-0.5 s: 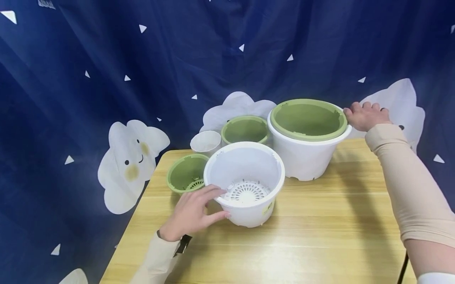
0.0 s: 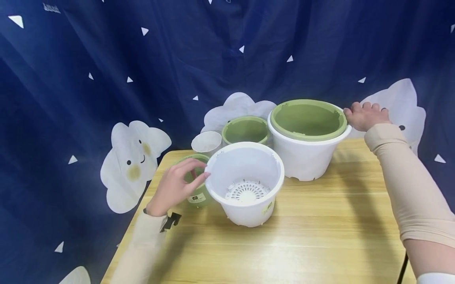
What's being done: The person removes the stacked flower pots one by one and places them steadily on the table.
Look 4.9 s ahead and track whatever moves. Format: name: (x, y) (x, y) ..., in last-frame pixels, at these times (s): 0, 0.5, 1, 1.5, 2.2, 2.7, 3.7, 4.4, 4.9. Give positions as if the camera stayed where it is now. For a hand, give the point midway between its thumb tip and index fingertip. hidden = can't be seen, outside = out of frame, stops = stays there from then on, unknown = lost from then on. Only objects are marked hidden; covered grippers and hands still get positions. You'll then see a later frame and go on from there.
left hand: (206, 172) (210, 150) (230, 130) (249, 124) (274, 124) (286, 129) (290, 142) (293, 137) (293, 130)

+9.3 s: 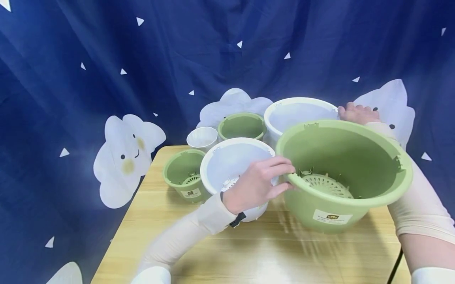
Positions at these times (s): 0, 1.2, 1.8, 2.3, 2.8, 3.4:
large green flower pot: (341, 175) (335, 197) (335, 191) (334, 188) stops
left hand: (295, 181) (302, 206) (306, 205) (306, 201) stops

